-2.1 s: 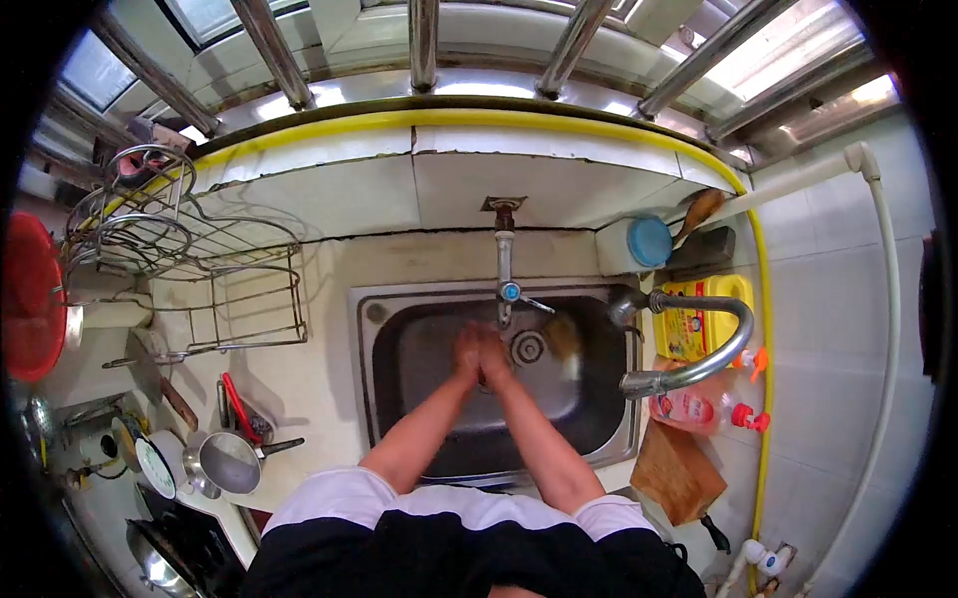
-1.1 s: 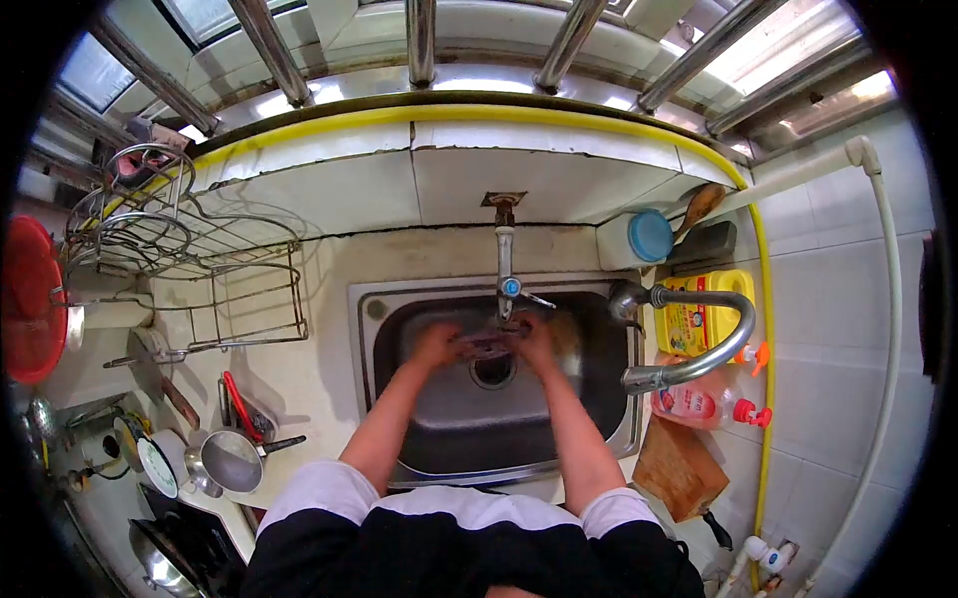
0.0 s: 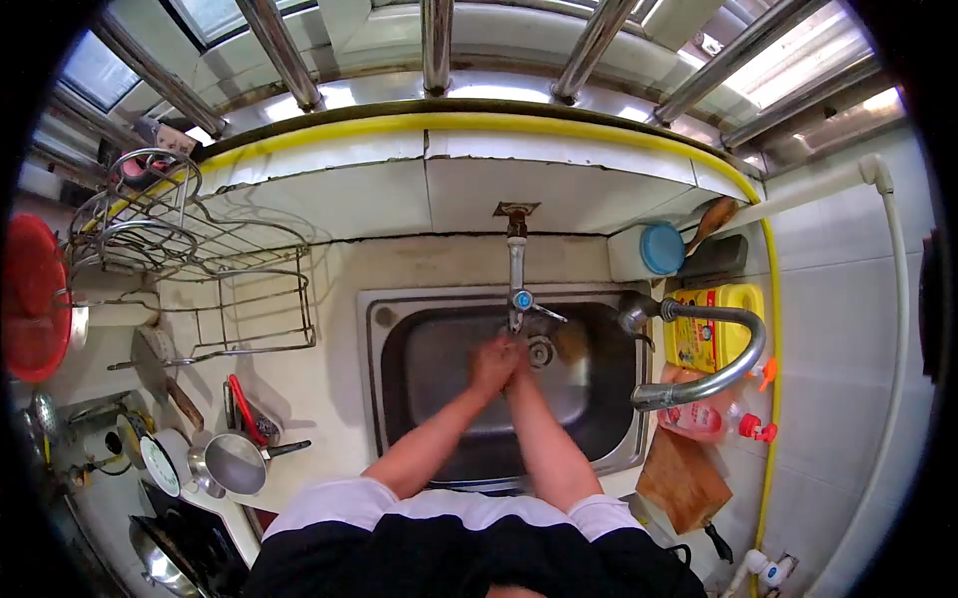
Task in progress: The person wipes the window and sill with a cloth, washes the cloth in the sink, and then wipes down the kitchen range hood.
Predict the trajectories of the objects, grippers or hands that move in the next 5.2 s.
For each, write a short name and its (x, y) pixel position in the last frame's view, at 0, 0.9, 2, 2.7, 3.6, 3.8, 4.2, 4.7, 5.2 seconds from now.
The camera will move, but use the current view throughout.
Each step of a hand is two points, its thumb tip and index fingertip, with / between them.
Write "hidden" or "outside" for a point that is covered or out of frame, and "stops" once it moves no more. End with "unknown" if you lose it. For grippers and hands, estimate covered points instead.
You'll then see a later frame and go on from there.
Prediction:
pinkish-gray cleaning cloth: (504, 347) (509, 340) (488, 429) (515, 453) (508, 423) (507, 417) (505, 407) (377, 454) (431, 480)
utensil bunch with metal strainer and red-handled tool: (239, 456) (239, 456) (239, 456) (239, 456) (239, 456) (239, 456) (239, 456) (252, 427) (332, 412)
left hand: (518, 347)/(509, 345) (497, 331)/(486, 320) (498, 461)/(492, 447) (500, 457)/(525, 446) (500, 424)/(499, 415) (494, 448)/(493, 425) (268, 510)/(267, 505) (249, 472)/(246, 461) (300, 444)/(303, 434)
right hand: (499, 333)/(495, 331) (533, 346)/(545, 319) (488, 395)/(472, 396) (492, 446)/(489, 433) (512, 421)/(521, 410) (509, 427)/(518, 412) (495, 433)/(518, 398) (366, 461)/(366, 427) (428, 480)/(435, 449)

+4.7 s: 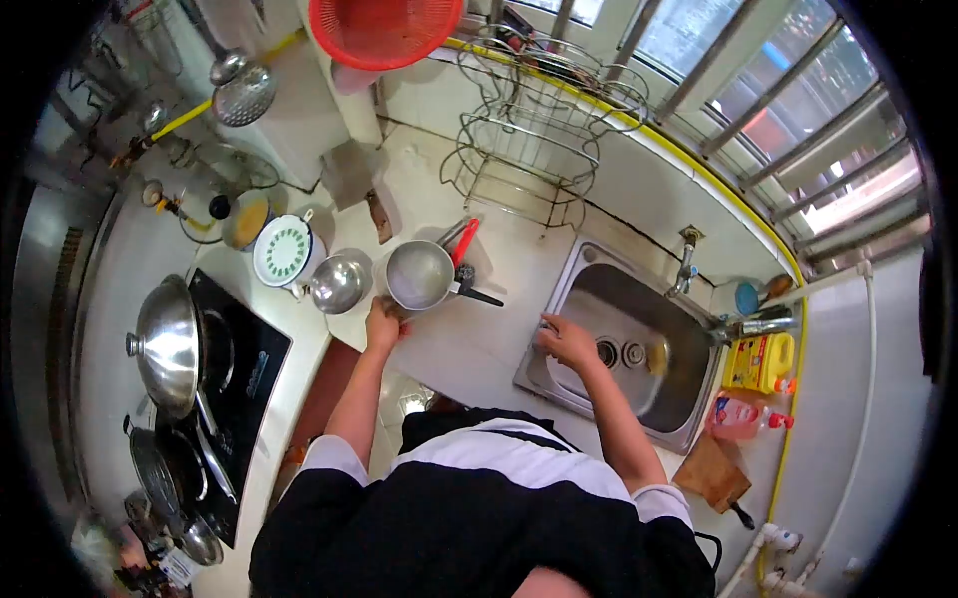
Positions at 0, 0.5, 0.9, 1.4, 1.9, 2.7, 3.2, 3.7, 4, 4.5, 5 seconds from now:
pinkish-gray cleaning cloth: (548, 336) (578, 373) (609, 407) (628, 396) (612, 362) (467, 325) (346, 420) (209, 531) (203, 597) outside hidden
utensil bunch with metal strainer and red-handled tool: (427, 274) (540, 286) (614, 253) (636, 243) stops
left hand: (391, 308)/(391, 299) (489, 299)/(493, 294) (569, 262)/(569, 263) (590, 238)/(590, 240) (470, 306)/(471, 304) (412, 313)/(401, 303) (353, 450)/(345, 439) (185, 557)/(188, 544) (174, 592)/(155, 580) unknown
right hand: (542, 335)/(546, 315) (583, 367)/(589, 352) (618, 405)/(620, 394) (630, 396)/(635, 386) (621, 361)/(620, 347) (486, 331)/(478, 305) (347, 429)/(323, 395) (230, 508)/(191, 478) (188, 588)/(186, 568) unknown

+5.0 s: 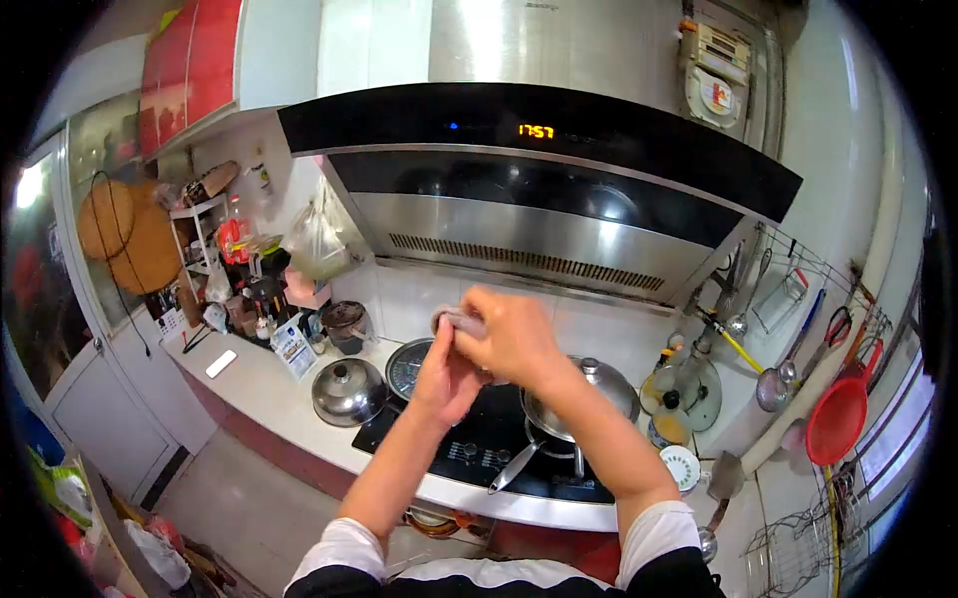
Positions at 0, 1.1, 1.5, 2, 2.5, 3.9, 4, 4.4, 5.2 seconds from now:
pinkish-gray cleaning cloth: (458, 323) (331, 116) (414, 110) (441, 105) (475, 103) (742, 175) (755, 183) (748, 170) (732, 167)
left hand: (447, 317)/(483, 318) (343, 83)/(338, 93) (412, 81)/(409, 82) (449, 79)/(442, 77) (476, 75)/(466, 81) (771, 161)/(736, 146) (786, 178)/(760, 156) (772, 171)/(746, 150) (728, 179)/(754, 178)
right hand: (461, 331)/(474, 312) (463, 409)/(448, 384) (440, 399)/(429, 374) (561, 178)/(566, 133) (604, 114)/(620, 88) (789, 192)/(796, 168) (791, 191)/(797, 167) (809, 213)/(813, 185) (798, 232)/(806, 206)

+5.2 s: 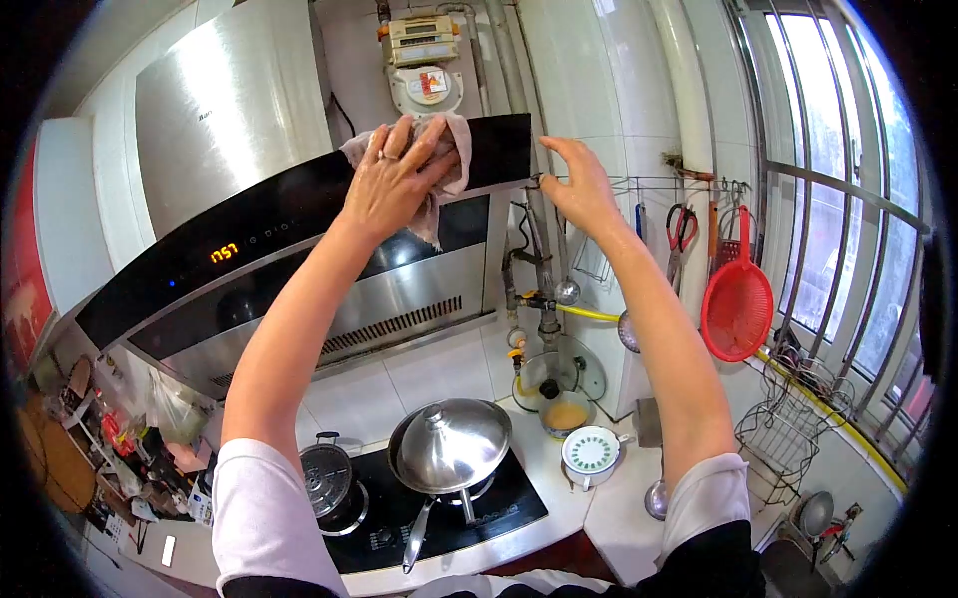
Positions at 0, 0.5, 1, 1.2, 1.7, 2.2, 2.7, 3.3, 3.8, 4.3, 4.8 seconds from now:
pinkish-gray cleaning cloth: (422, 161) (420, 165) (455, 262) (451, 266) (514, 159) (478, 143) (265, 190) (125, 284) (85, 318) (96, 330) (165, 313)
left hand: (425, 177)/(454, 155) (433, 215)/(459, 183) (462, 274)/(465, 229) (460, 237)/(463, 214) (433, 244)/(465, 185) (336, 355)/(350, 347) (265, 441)/(267, 442) (165, 478)/(160, 470) (165, 489)/(161, 483) (169, 495)/(164, 488) (182, 477)/(180, 471)
right hand: (547, 176)/(546, 140) (547, 193)/(545, 154) (469, 298)/(451, 205) (465, 255)/(460, 218) (515, 174)/(529, 146) (466, 173)/(466, 121) (281, 206)/(247, 184) (132, 297)/(120, 290) (95, 315)/(81, 315) (107, 338)/(98, 336) (174, 336)/(169, 331)

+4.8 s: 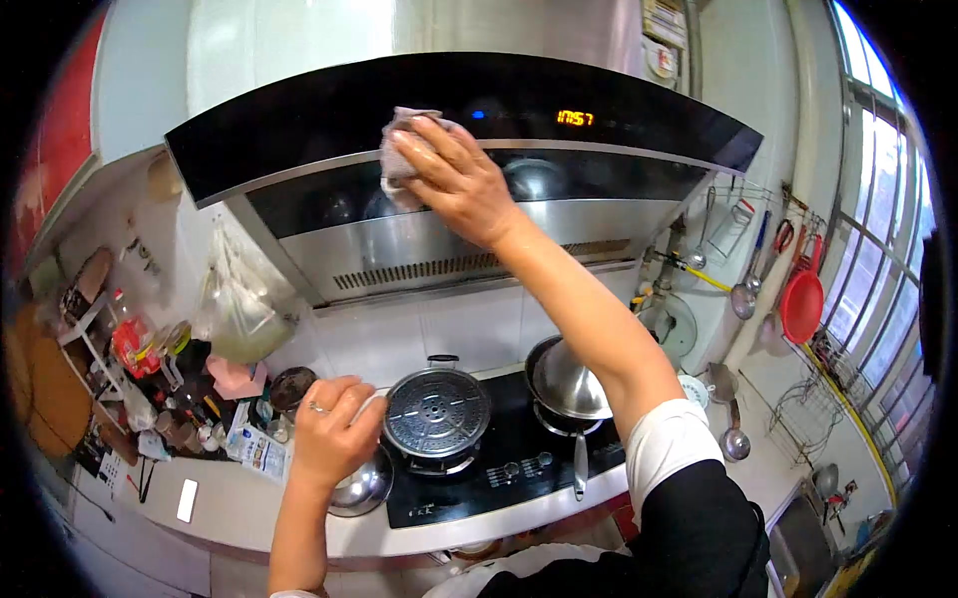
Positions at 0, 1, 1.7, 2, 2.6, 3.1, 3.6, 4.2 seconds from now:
pinkish-gray cleaning cloth: (412, 152) (697, 146) (583, 42) (642, 64) (647, 86) (619, 95) (610, 79) (578, 7)
left hand: (371, 414)/(379, 404) (567, 204)/(591, 195) (398, 64)/(371, 44) (426, 56)/(397, 41) (626, 74)/(602, 55) (639, 143)/(666, 91) (652, 67)/(610, 43) (575, 33)/(583, 17)
right hand: (415, 189)/(408, 179) (687, 158)/(704, 137) (599, 53)/(593, 41) (641, 61)/(642, 68) (668, 43)/(629, 45) (634, 35)/(618, 38) (662, 48)/(634, 29) (737, 94)/(725, 81)

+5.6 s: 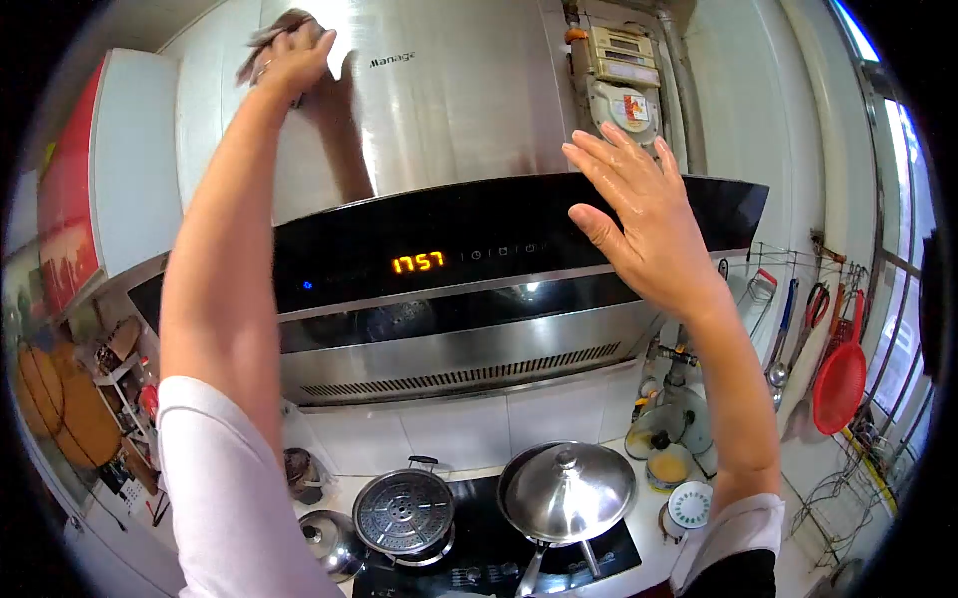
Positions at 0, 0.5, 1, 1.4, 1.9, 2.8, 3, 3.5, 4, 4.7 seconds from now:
pinkish-gray cleaning cloth: (281, 48) (280, 48) (535, 97) (308, 23) (438, 133) (260, 422) (315, 366) (411, 320) (511, 303) (532, 327)
left hand: (328, 57)/(329, 36) (319, 52)/(306, 36) (538, 116)/(562, 98) (333, 19)/(324, 6) (410, 134)/(442, 139) (284, 405)/(274, 396) (338, 369)/(327, 356) (426, 315)/(416, 309) (526, 305)/(524, 300) (544, 336)/(545, 319)

